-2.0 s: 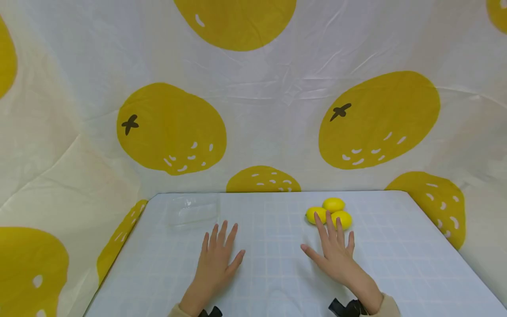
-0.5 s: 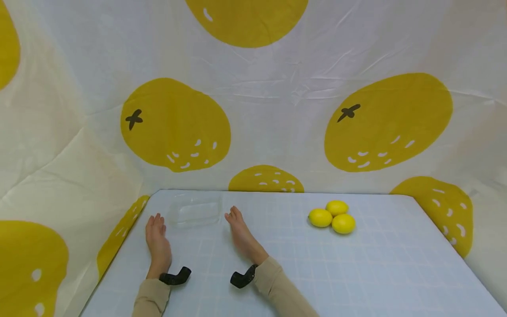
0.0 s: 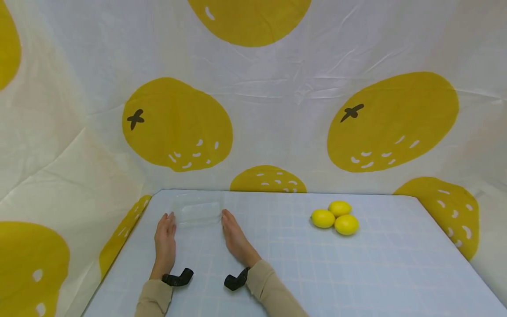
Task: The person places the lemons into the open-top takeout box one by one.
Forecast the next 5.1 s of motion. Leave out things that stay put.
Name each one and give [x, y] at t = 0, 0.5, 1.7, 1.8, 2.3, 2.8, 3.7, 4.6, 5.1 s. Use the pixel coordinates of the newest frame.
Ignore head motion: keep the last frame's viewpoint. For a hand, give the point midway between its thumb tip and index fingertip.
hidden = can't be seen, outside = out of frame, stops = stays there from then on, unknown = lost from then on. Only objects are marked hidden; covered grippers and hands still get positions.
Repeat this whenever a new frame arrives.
clear plastic takeout box: [198, 210] [199, 209] [219, 213] [223, 214] [238, 218] [254, 223] [265, 229] [275, 241] [279, 244]
left hand: [163, 219] [165, 219] [190, 223] [193, 223] [209, 228] [227, 237] [233, 228] [251, 248] [259, 259]
right hand: [223, 216] [221, 217] [247, 222] [251, 223] [270, 230] [288, 232] [298, 229] [296, 226] [294, 228]

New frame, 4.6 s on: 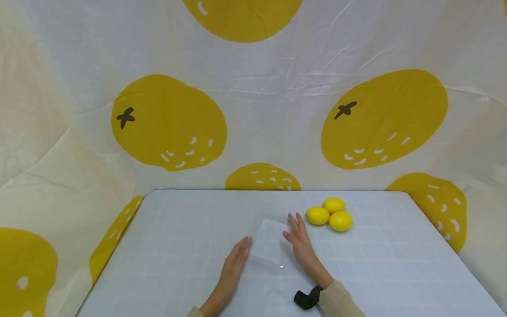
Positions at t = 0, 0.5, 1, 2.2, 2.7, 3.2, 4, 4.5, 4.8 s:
yellow lemon: [341, 221] [341, 221] [341, 221] [341, 221] [340, 221] [339, 222] [343, 219] [328, 211] [308, 209]
left hand: [247, 247] [255, 258] [257, 263] [265, 249] [264, 252] stops
right hand: [291, 223] [290, 226] [293, 228] [348, 218] [340, 218] [339, 220] [344, 219] [328, 209] [304, 208]

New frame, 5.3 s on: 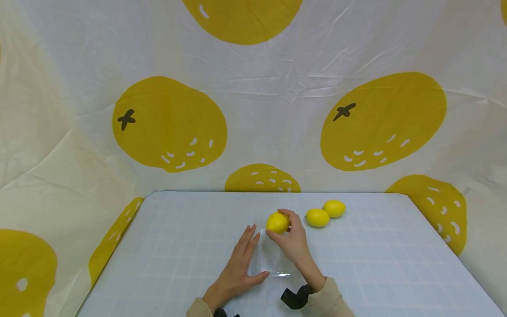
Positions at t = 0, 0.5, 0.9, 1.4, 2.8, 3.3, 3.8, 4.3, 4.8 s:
yellow lemon: [277, 223] [270, 234] stops
right hand: [273, 222] [265, 235] [266, 233] [266, 234] [279, 220] [314, 209] [314, 216] [311, 218] [310, 225]

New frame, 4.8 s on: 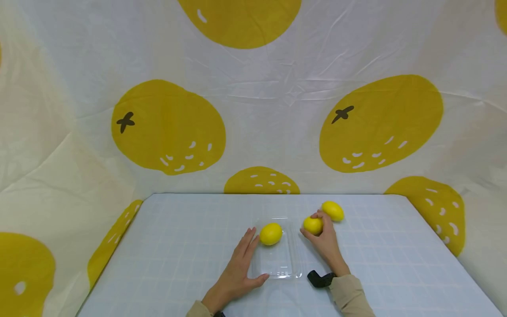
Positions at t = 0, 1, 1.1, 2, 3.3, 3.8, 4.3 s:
yellow lemon: [313, 225] [314, 228] [314, 226] [283, 242] [282, 252] stops
right hand: [309, 226] [312, 228] [311, 227] [279, 246] [275, 257] [274, 254] [301, 216]

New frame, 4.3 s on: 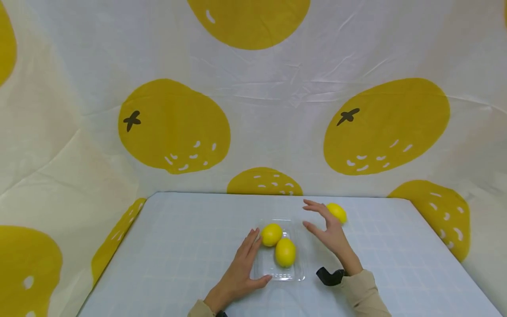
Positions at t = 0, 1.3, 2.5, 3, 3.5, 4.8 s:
yellow lemon: [336, 213] [332, 213] [327, 221] [325, 219] [315, 215] [274, 257]
right hand: [305, 217] [329, 213] [325, 221] [322, 218] [311, 214] [266, 262]

